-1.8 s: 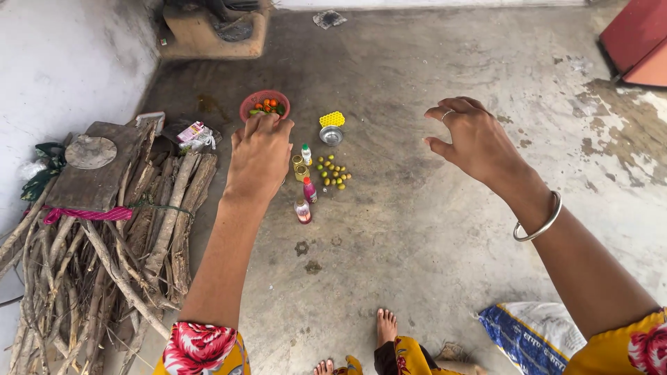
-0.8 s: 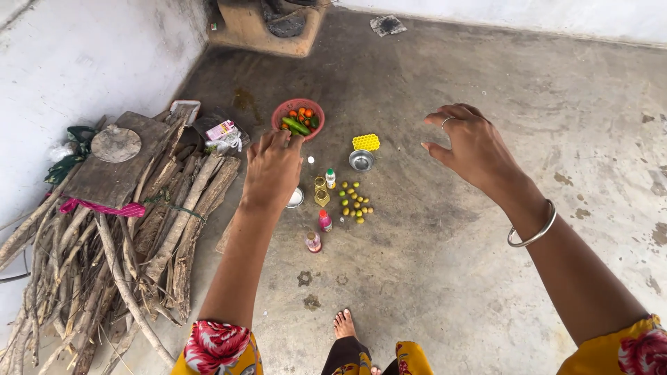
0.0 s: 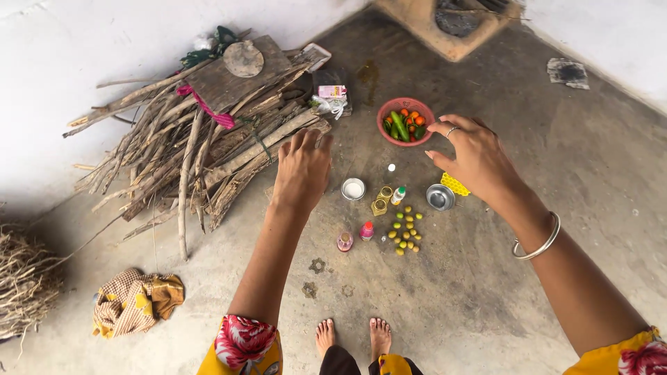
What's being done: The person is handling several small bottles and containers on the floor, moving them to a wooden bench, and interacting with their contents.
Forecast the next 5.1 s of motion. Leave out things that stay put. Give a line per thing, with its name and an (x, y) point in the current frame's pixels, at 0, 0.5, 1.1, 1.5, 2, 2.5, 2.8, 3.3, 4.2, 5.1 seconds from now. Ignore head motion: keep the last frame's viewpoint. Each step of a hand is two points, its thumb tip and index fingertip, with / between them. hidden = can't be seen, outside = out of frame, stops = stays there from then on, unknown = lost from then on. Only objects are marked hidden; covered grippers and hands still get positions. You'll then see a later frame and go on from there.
clear bottle with gold cap and orange label: (345, 242) (345, 242) (345, 242) (345, 242) (343, 240) (342, 241) (341, 234) (331, 226) (308, 221) (89, 348)
left hand: (326, 158)/(328, 136) (295, 194)/(293, 178) (308, 236)/(310, 224) (314, 251)/(314, 238) (309, 255)/(308, 245) (300, 252)/(301, 243) (294, 255)/(296, 244) (280, 256)/(286, 240) (265, 233)/(277, 235) outside
right hand: (431, 155)/(432, 128) (399, 175)/(399, 156) (357, 218)/(356, 207) (346, 237)/(347, 225) (342, 249)/(343, 228) (341, 248)/(343, 229) (340, 240)/(341, 223) (331, 229)/(336, 211) (313, 216)/(311, 199) (62, 349)/(69, 314)

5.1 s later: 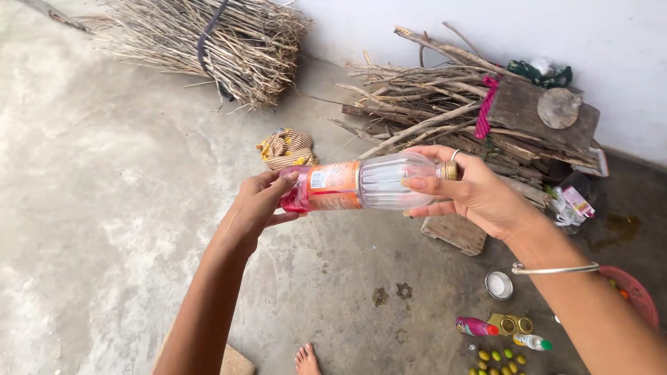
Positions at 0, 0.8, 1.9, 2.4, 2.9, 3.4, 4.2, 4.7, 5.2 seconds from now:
clear bottle with gold cap and orange label: (365, 183) outside outside outside outside outside outside outside outside
left hand: (291, 175)/(300, 174) outside outside outside outside outside outside outside outside
right hand: (418, 182)/(407, 157) outside outside outside outside outside outside outside outside

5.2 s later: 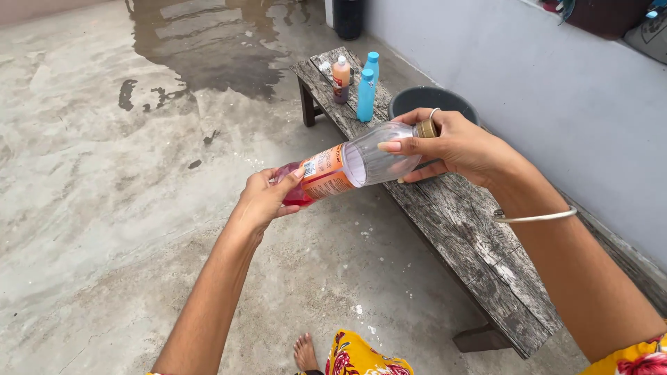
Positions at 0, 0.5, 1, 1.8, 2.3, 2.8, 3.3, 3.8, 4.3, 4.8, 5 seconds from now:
clear bottle with gold cap and orange label: (352, 162) (310, 69) (316, 16) (346, 40) (353, 74) (356, 92) (355, 97) (356, 99) (357, 99) (355, 91) (353, 92)
left hand: (299, 171)/(292, 175) (271, 64)/(274, 77) (286, 14)/(290, 29) (337, 45)/(339, 57) (346, 68)/(355, 68) (347, 85)/(358, 84) (348, 86)/(358, 86) (347, 89)/(358, 89) (348, 89)/(359, 89) (350, 82)/(356, 78) (343, 72)/(351, 68)
right hand: (390, 148)/(396, 127) (324, 38)/(343, 39) outside outside (342, 60)/(358, 52) (347, 85)/(360, 77) (348, 94)/(360, 86) (349, 97)/(362, 89) (352, 94)/(364, 85) (351, 83)/(364, 73) (348, 74)/(363, 61)

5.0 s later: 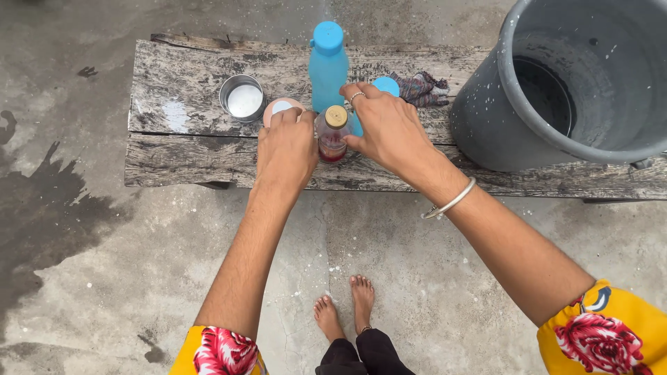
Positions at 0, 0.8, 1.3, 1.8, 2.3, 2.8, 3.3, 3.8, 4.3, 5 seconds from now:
left hand: (308, 141)/(309, 114) (618, 213)/(660, 190) outside outside outside outside outside outside outside outside
right hand: (348, 144)/(346, 89) outside outside outside outside outside outside outside outside outside

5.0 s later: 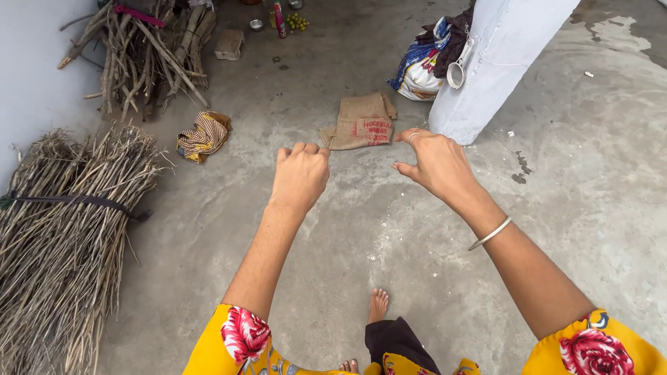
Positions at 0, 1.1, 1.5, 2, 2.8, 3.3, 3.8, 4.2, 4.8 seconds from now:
left hand: (318, 165)/(319, 159) outside outside outside outside outside outside outside outside
right hand: (396, 170)/(402, 142) outside outside outside outside outside outside outside outside

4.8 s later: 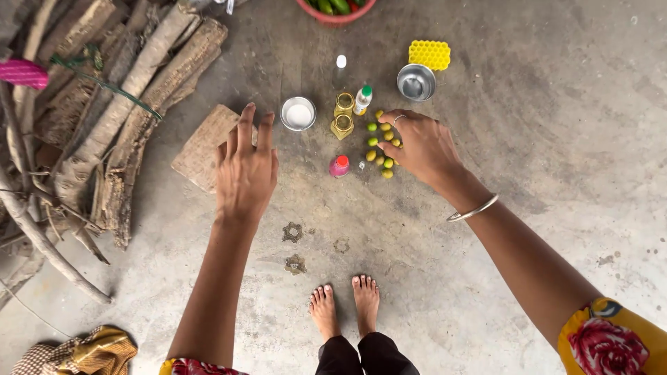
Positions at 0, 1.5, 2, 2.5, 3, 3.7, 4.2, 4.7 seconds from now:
magenta bottle with red cap: (340, 166) (316, 165) (69, 252) outside hidden hidden hidden hidden
left hand: (275, 152)/(264, 116) (247, 185)/(238, 167) outside outside unknown
right hand: (380, 147)/(383, 120) (319, 163)/(312, 148) (32, 258)/(9, 231) unknown

